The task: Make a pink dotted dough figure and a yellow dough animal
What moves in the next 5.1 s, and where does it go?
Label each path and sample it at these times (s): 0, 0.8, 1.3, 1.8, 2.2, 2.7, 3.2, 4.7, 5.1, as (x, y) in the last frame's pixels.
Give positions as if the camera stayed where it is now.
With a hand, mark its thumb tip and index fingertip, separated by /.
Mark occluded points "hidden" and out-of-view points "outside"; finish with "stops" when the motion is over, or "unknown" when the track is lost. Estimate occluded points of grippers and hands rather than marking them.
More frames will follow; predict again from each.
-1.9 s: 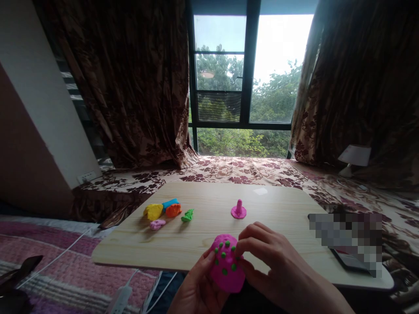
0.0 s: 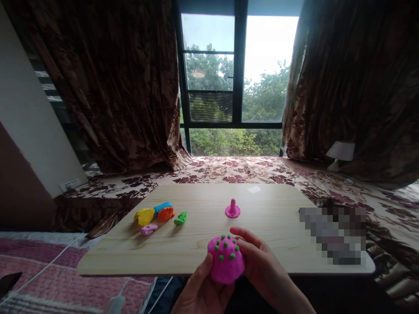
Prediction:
pink dough cap with green dots: (225, 258) (215, 251) (216, 252) (215, 255) (216, 256) (221, 264) (219, 264) (237, 263) (241, 276)
left hand: (217, 258)/(216, 242) (205, 254)/(207, 240) unknown
right hand: (239, 241)/(232, 231) (230, 252)/(226, 251) (232, 252)/(227, 252) (240, 258)/(219, 246) (244, 260)/(223, 247) (245, 260)/(223, 247) (249, 259)/(232, 251) (252, 244)/(239, 244) (247, 250)/(248, 267)

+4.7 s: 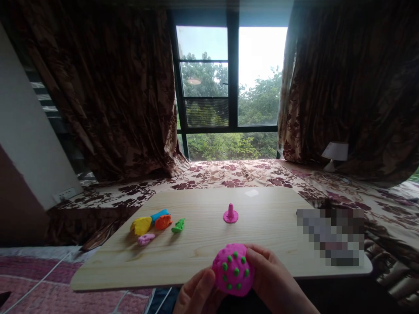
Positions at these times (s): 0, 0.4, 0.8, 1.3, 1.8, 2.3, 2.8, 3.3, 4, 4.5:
pink dough cap with green dots: (233, 270) (238, 283) (235, 287) (237, 291) (236, 296) (235, 290) (234, 280) (236, 288) (237, 286) (237, 277)
right hand: (247, 249)/(235, 250) (243, 255)/(245, 272) (240, 256)/(242, 271) (239, 262)/(242, 275) (236, 266)/(240, 280) (237, 262)/(240, 281) (238, 259)/(237, 272) (234, 265)/(238, 280) (239, 258)/(244, 282) (241, 252)/(237, 263)

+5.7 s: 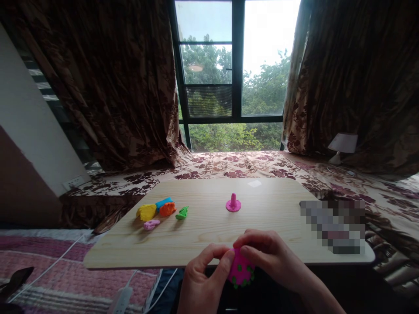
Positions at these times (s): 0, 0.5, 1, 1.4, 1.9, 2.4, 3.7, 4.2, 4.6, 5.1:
pink dough cap with green dots: (241, 268) (240, 266) (240, 262) (241, 262) (238, 258) (241, 263) (245, 265) (247, 266) (245, 267) (242, 265)
left hand: (233, 254)/(236, 250) (234, 255)/(236, 259) (237, 251)/(239, 249) (236, 250)/(238, 247) (230, 247)/(228, 239) (235, 248)/(238, 244) (240, 251)/(250, 254) (239, 252)/(242, 246) (238, 248)/(242, 244) (237, 253)/(237, 244)
right hand: (241, 250)/(235, 255) (241, 246)/(239, 255) (243, 241)/(239, 247) (243, 244)/(241, 254) (244, 240)/(239, 246) (243, 239)/(239, 247) (247, 244)/(239, 245) (245, 249)/(241, 256) (248, 248)/(241, 253) (244, 249)/(246, 259)

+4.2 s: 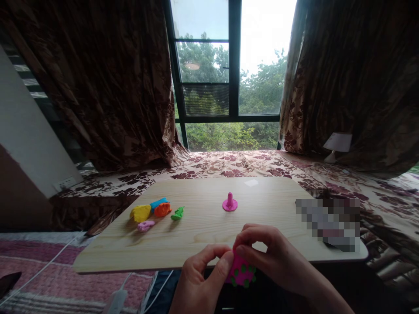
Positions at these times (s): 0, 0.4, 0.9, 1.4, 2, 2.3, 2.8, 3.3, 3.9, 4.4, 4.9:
pink dough cap with green dots: (242, 267) (239, 268) (237, 267) (236, 257) (240, 263) (237, 256) (235, 258) (235, 257) (238, 253) (234, 260) (237, 255)
left hand: (233, 253)/(237, 247) (232, 250)/(237, 245) (232, 254)/(232, 245) (225, 250)/(225, 251) (232, 251)/(234, 249) (225, 247)/(227, 242) (235, 252)/(237, 247) (234, 254)/(236, 252) (227, 247)/(227, 235) (238, 251)/(237, 243) (230, 250)/(227, 241)
right hand: (239, 250)/(236, 257) (242, 249)/(235, 255) (239, 250)/(240, 260) (247, 239)/(238, 235) (243, 239)/(239, 248) (247, 241)/(241, 238) (239, 250)/(235, 251) (244, 248)/(236, 245) (243, 249)/(236, 242) (240, 250)/(234, 251) (250, 240)/(243, 226)

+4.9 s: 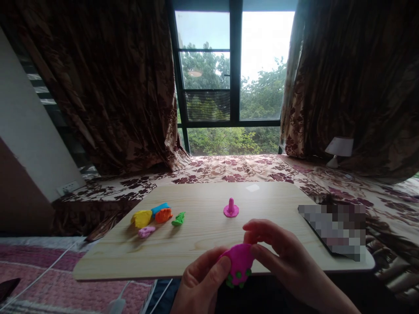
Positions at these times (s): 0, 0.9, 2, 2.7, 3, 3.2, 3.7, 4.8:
pink dough cap with green dots: (238, 264) (241, 276) (243, 275) (240, 277) (243, 279) (244, 270) (240, 276) (243, 280)
left hand: (231, 259)/(228, 249) (236, 259)/(243, 255) (233, 260)/(233, 253) (236, 258)/(246, 253) (237, 257)/(242, 250) (230, 255)/(234, 246) (236, 257)/(240, 253) (236, 262)/(244, 252)
right hand: (251, 248)/(243, 234) (244, 259)/(233, 257) (251, 253)/(245, 256) (242, 261)/(234, 263) (248, 251)/(240, 250) (252, 246)/(246, 246) (243, 255)/(235, 256) (247, 259)/(236, 254)

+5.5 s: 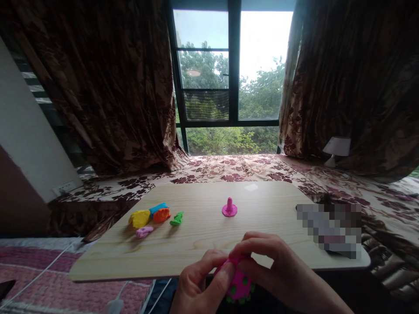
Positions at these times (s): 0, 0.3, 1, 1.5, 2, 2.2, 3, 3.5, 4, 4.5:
pink dough cap with green dots: (238, 279) (237, 269) (239, 273) (239, 269) (240, 275) (238, 272) (240, 276) (233, 263) (237, 274) (237, 276)
left hand: (237, 265)/(240, 259) (230, 261)/(231, 253) (231, 257)/(233, 253) (226, 260)/(228, 250) (230, 260)/(231, 267) (223, 255)/(233, 254) (231, 258)/(241, 262) (226, 254)/(233, 250) (228, 254)/(234, 251) (229, 254)/(241, 261)
right hand: (240, 263)/(231, 261) (243, 258)/(236, 249) (244, 251)/(241, 259) (244, 250)/(241, 257) (243, 252)/(239, 258) (244, 251)/(240, 257) (244, 254)/(236, 245) (250, 250)/(238, 235) (248, 259)/(237, 246) (237, 248)/(231, 254)

